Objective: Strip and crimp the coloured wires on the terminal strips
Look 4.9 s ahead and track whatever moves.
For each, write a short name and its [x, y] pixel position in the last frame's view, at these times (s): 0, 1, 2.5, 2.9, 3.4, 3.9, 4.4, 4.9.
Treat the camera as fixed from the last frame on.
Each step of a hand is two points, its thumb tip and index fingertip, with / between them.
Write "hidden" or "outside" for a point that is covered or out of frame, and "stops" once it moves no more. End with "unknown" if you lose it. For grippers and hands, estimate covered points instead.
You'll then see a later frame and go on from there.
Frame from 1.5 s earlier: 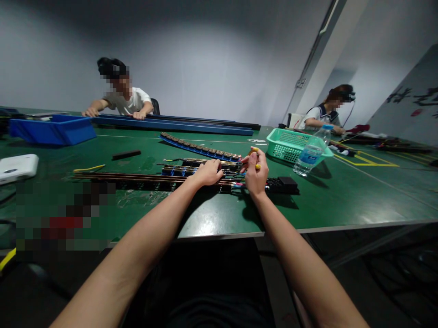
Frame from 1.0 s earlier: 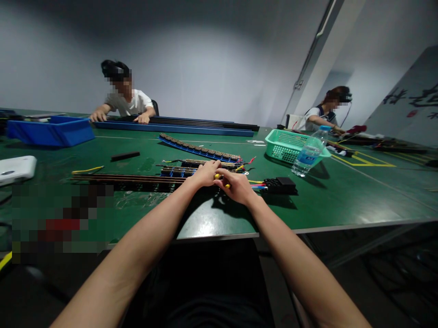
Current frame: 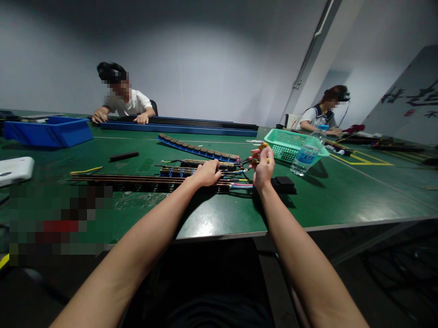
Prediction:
yellow-handled pliers: [257, 154] [257, 156] [253, 197] [240, 199] [251, 202] [235, 210] [245, 157] [253, 161]
right hand: [266, 146]/[261, 143] [249, 154]/[258, 143] [246, 199]/[249, 193] [235, 208]/[230, 200] [258, 184]/[253, 192] [221, 216]/[229, 194] [227, 167]/[249, 131] [253, 152]/[249, 151]

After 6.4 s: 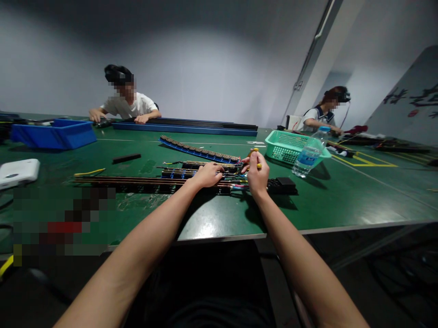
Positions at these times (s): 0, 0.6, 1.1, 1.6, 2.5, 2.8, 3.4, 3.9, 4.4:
yellow-handled pliers: [253, 161] [225, 181] [263, 158] [249, 163] [267, 199] [269, 206] [244, 204] [242, 209] [255, 202]
right hand: [255, 151]/[248, 154] [219, 181]/[215, 174] [270, 149]/[267, 151] [241, 157]/[243, 155] [282, 207]/[278, 186] [279, 218]/[275, 192] [239, 213]/[231, 199] [229, 221]/[232, 204] [263, 189]/[255, 195]

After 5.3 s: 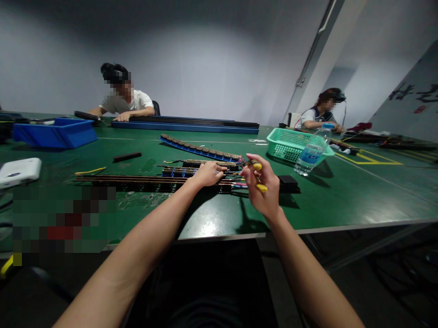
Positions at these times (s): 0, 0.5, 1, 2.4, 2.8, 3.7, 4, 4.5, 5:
yellow-handled pliers: [255, 173] [250, 162] [226, 182] [252, 159] [272, 167] [255, 209] [252, 206] [235, 199] [257, 203]
right hand: [244, 172]/[245, 156] [248, 156]/[245, 152] [225, 186]/[214, 175] [246, 150]/[247, 150] [281, 163]/[278, 153] [256, 232]/[261, 200] [239, 208]/[244, 189] [233, 219]/[220, 198] [265, 184]/[259, 192]

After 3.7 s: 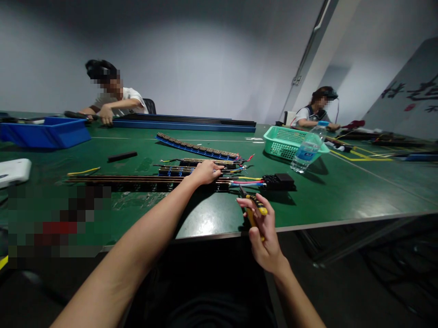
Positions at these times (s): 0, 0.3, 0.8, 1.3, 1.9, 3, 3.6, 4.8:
yellow-handled pliers: [252, 207] [249, 204] [232, 198] [254, 201] [234, 214] [250, 160] [246, 157] [243, 151]
right hand: [253, 229]/[257, 198] [236, 206]/[241, 187] [230, 217]/[217, 197] [262, 182]/[256, 190] [219, 217]/[224, 200] [263, 148]/[255, 149] [249, 155]/[247, 147] [250, 139]/[245, 137]

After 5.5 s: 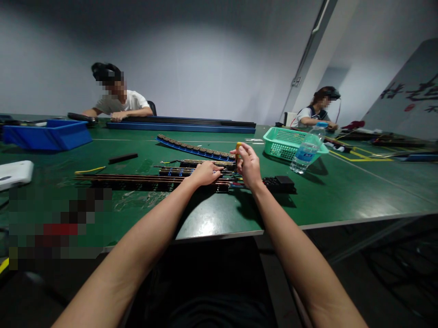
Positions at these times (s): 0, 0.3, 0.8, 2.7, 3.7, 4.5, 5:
yellow-handled pliers: [239, 156] [216, 180] [256, 153] [250, 154] [256, 199] [233, 201] [246, 202]
left hand: [220, 172]/[224, 169] [216, 177]/[218, 176] [219, 172]/[223, 168] stops
right hand: [239, 147]/[237, 145] [210, 183]/[206, 174] [264, 141]/[262, 142] [244, 148]/[246, 146] [256, 209]/[265, 193] [225, 219]/[218, 202] [251, 186]/[250, 188]

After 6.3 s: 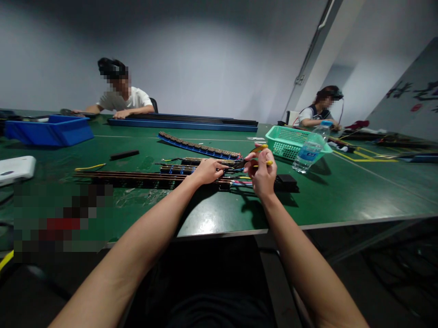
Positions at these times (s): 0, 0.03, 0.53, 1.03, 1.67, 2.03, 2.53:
yellow-handled pliers: [257, 159] [255, 159] [229, 181] [235, 177] [242, 171] [231, 181] hidden
right hand: [263, 150]/[256, 148] [260, 150]/[254, 148] [220, 182]/[217, 173] unknown

